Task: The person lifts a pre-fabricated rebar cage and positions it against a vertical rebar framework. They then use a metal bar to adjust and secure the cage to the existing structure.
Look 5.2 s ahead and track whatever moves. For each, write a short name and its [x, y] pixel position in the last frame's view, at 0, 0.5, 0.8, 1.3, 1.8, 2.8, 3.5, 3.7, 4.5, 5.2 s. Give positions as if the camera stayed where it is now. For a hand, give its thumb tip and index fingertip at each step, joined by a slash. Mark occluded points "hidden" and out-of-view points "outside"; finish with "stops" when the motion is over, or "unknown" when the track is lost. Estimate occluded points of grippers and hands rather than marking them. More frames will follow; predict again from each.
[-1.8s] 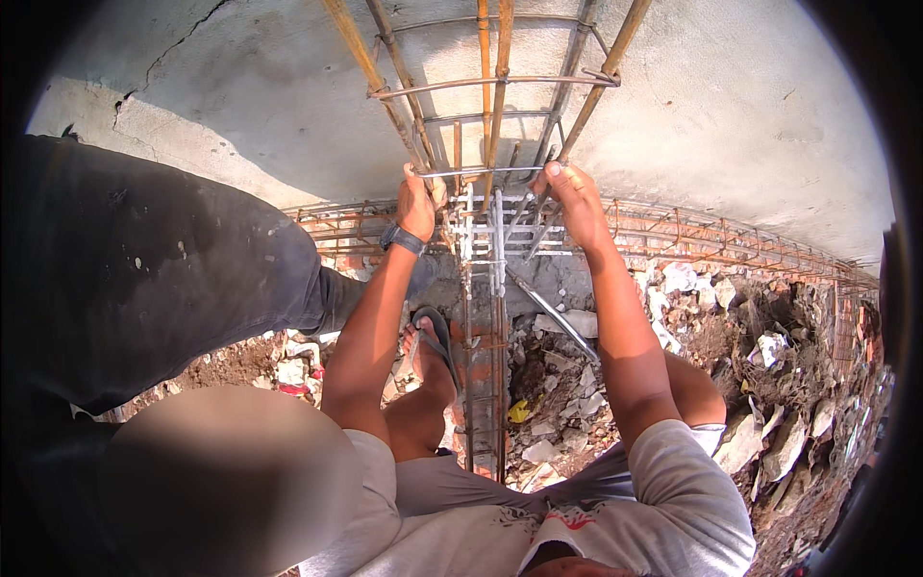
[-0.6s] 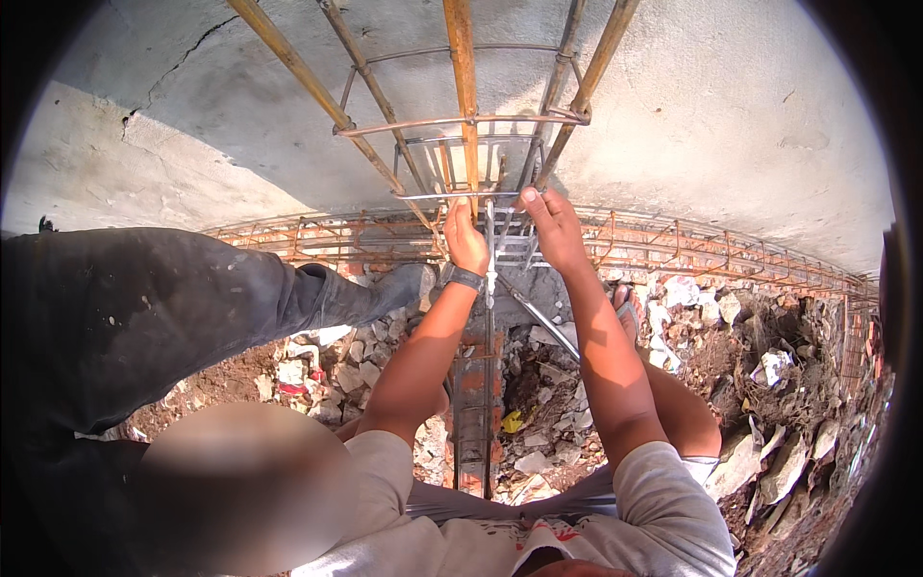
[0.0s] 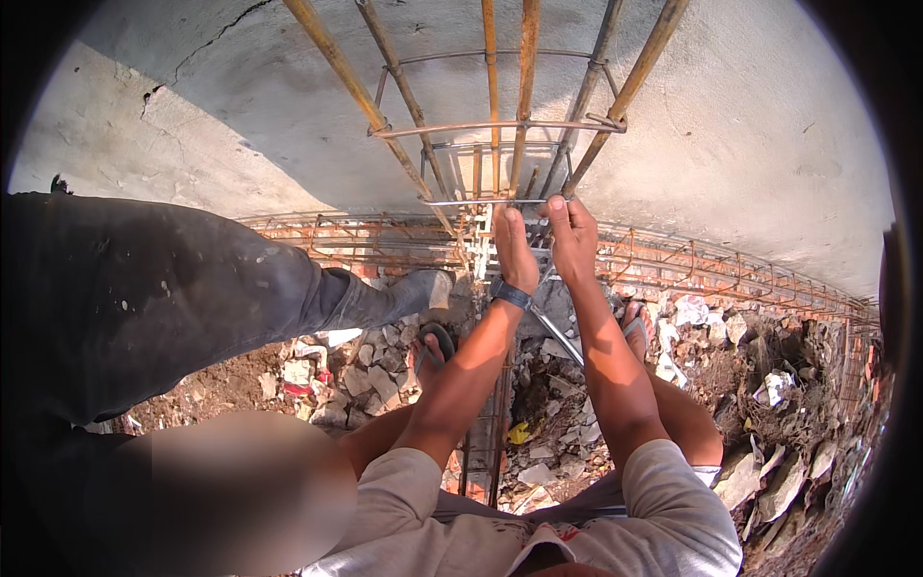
rusty rebar column cage: [521, 124] [519, 117] [504, 123] [493, 123] [511, 129] [525, 135] [540, 158] [528, 163] [529, 130] [514, 125]
left hand: [516, 213]/[526, 205] [533, 210]/[534, 218] [527, 212]/[523, 222] [407, 236]/[421, 226] [410, 190]/[441, 214] [429, 159]/[451, 166] [434, 164]/[453, 171] [430, 165]/[452, 171] [429, 141]/[465, 154] [407, 144]/[454, 157]
right hand: [555, 198]/[551, 215] [548, 198]/[556, 223] [548, 204]/[555, 223] [542, 206]/[551, 225] [549, 200]/[553, 202] [558, 206]/[558, 207] [559, 210]/[562, 199] [557, 213]/[559, 206] [580, 205]/[577, 210] [570, 202]/[562, 207]

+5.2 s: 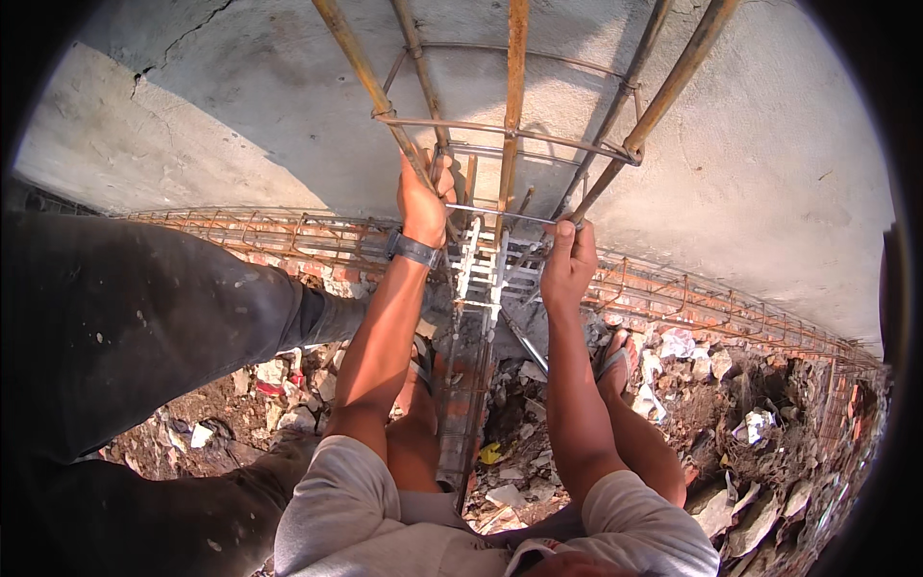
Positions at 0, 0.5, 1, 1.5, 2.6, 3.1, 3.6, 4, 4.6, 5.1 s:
rusty rebar column cage: [512, 133] [513, 135] [523, 140] [520, 149] [516, 168] [510, 169] [523, 171] [525, 169] [530, 147] [530, 142]
left hand: [395, 143]/[444, 161] [394, 152]/[437, 165] [402, 145]/[444, 165] [404, 153]/[444, 170] [497, 251]/[458, 213] [461, 223]/[455, 230] [476, 220]/[456, 231] [478, 221]/[458, 229] [471, 216]/[456, 223] [472, 212]/[455, 221]
right hand: [564, 222]/[555, 225] [559, 215]/[549, 221] [560, 222]/[550, 232] [558, 225]/[548, 231] [578, 251]/[550, 230] [523, 249]/[537, 239] [519, 249]/[536, 241] [519, 251]/[534, 237] [522, 243]/[542, 242] [521, 242]/[543, 244]

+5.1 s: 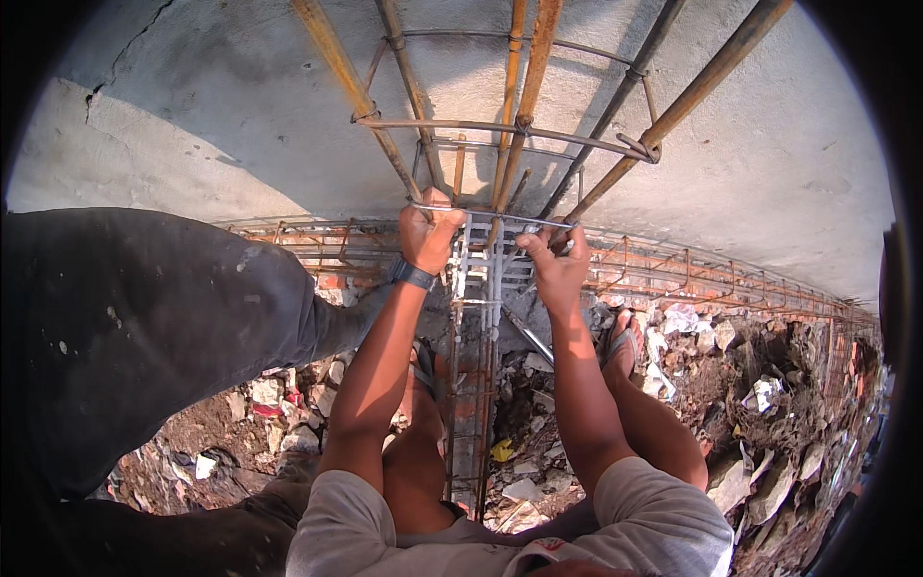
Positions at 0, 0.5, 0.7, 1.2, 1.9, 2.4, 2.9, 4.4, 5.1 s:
rusty rebar column cage: [521, 130] [543, 124] [546, 126] [546, 115] [533, 137] [544, 139] [543, 136] [543, 149] [556, 144]
left hand: [465, 211]/[446, 222] [472, 204]/[447, 222] [475, 204]/[450, 217] [469, 201]/[452, 215] [472, 216]/[449, 228] [468, 218]/[444, 229] [471, 216]/[449, 227] [469, 219]/[453, 224] [482, 214]/[451, 201]

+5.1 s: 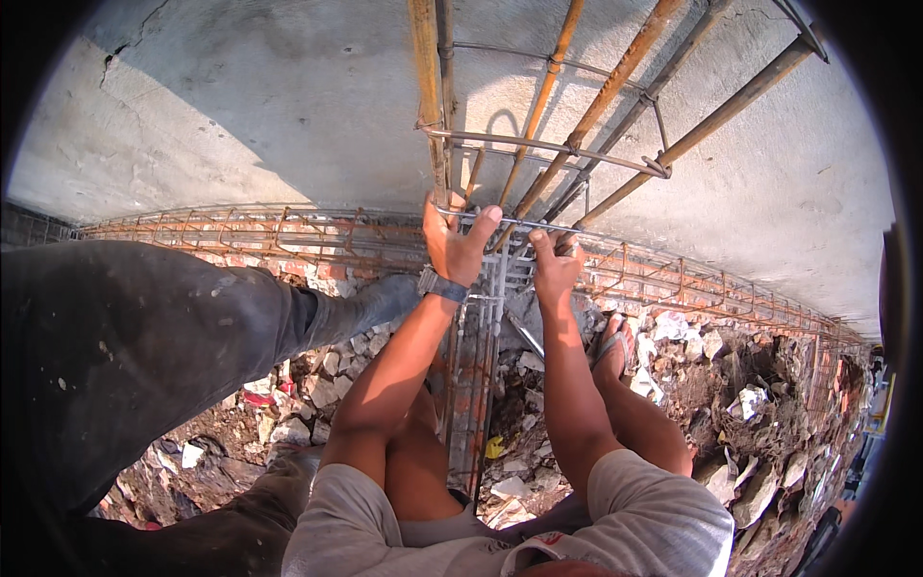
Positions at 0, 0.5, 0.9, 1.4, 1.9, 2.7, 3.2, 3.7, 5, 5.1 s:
rusty rebar column cage: [568, 149] [562, 151] [563, 160] [566, 154] [559, 151] [558, 154] [546, 157] [573, 159] [559, 160] [549, 164]
left hand: [495, 209]/[464, 195] [491, 209]/[459, 193] [496, 217]/[468, 209] [495, 215]/[469, 212] [392, 191]/[431, 189] [425, 197]/[440, 173] [419, 194]/[441, 175] [422, 196]/[450, 184] [434, 170]/[447, 174] [434, 168]/[445, 176]
right hand: [531, 229]/[545, 250] [530, 229]/[544, 251] [531, 232]/[543, 251] [530, 232]/[543, 235] [530, 231]/[537, 235] [531, 231]/[540, 245] [529, 233]/[538, 246] [625, 248]/[591, 223] [525, 235]/[554, 214] [522, 235]/[551, 214]

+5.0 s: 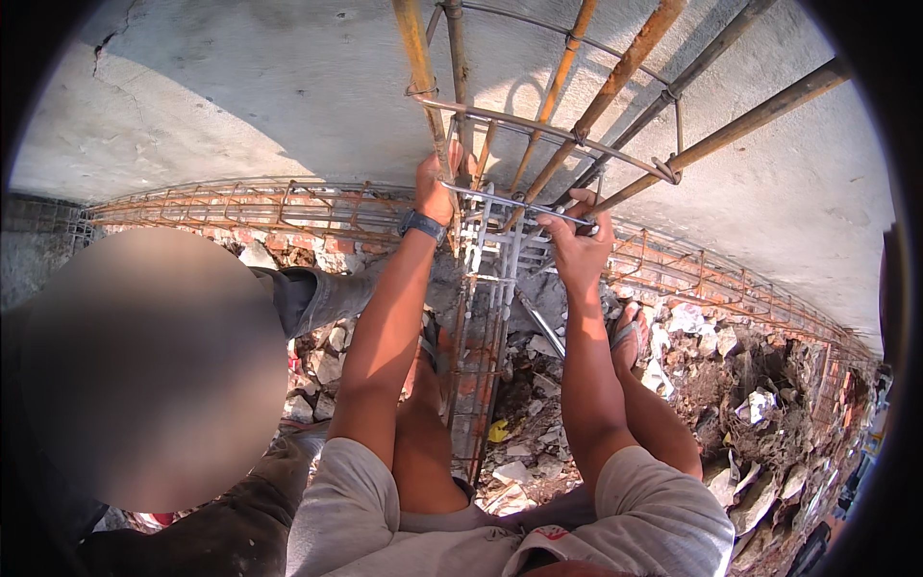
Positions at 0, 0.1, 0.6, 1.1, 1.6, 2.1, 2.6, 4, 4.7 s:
rusty rebar column cage: [575, 137] [565, 141] [559, 139] [564, 137] [572, 138] [583, 138] [558, 140] [555, 129] [600, 135]
left hand: [442, 144]/[455, 149] [441, 142]/[453, 151] [440, 145]/[453, 152] [468, 212]/[467, 180] [441, 189]/[461, 191] [419, 170]/[457, 196] [410, 166]/[449, 203] [416, 171]/[445, 204] [442, 230]/[442, 214]
right hand: [536, 216]/[569, 195] [533, 216]/[565, 194] [534, 215]/[565, 195] [534, 212]/[587, 184] [534, 213]/[599, 175] [538, 210]/[600, 176] [534, 209]/[596, 174] [536, 213]/[564, 204] [546, 213]/[599, 177]

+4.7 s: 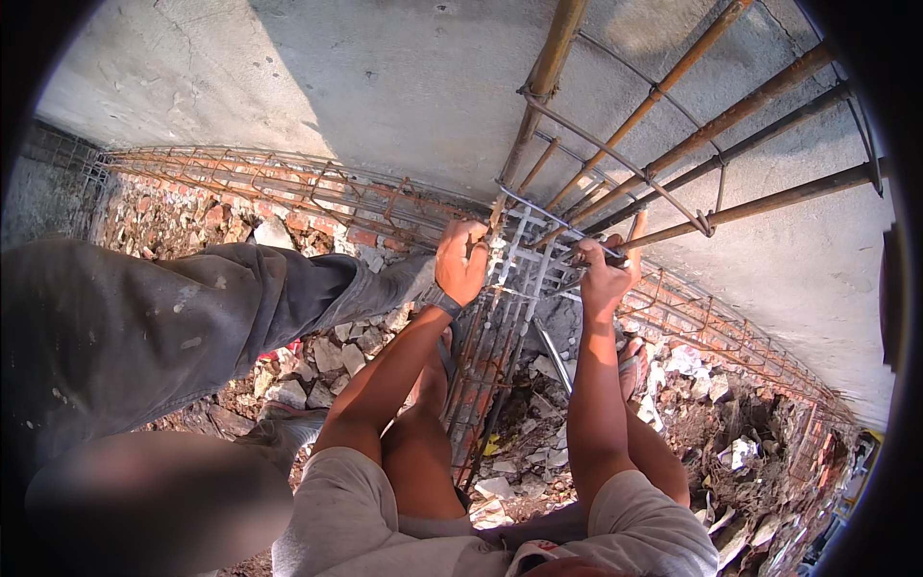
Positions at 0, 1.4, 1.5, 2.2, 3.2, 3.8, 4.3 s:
rusty rebar column cage: [645, 175] [651, 190] [648, 195] [621, 178] [637, 173] [642, 177] [610, 160]
shiny metal bar: [554, 358] [554, 358] [554, 358] [548, 355] [530, 382] [581, 416] [455, 334]
left hand: [477, 237]/[480, 222] [502, 170]/[499, 189] [501, 169]/[499, 188] [507, 164]/[518, 178] [508, 141]/[517, 168] [499, 131]/[518, 167] [504, 105]/[516, 152]
right hand: [583, 239]/[636, 213] [582, 243]/[637, 215] [582, 242]/[638, 214] [564, 396]/[577, 385] [525, 417]/[537, 414] [560, 483]/[566, 488] [416, 401]/[417, 408]

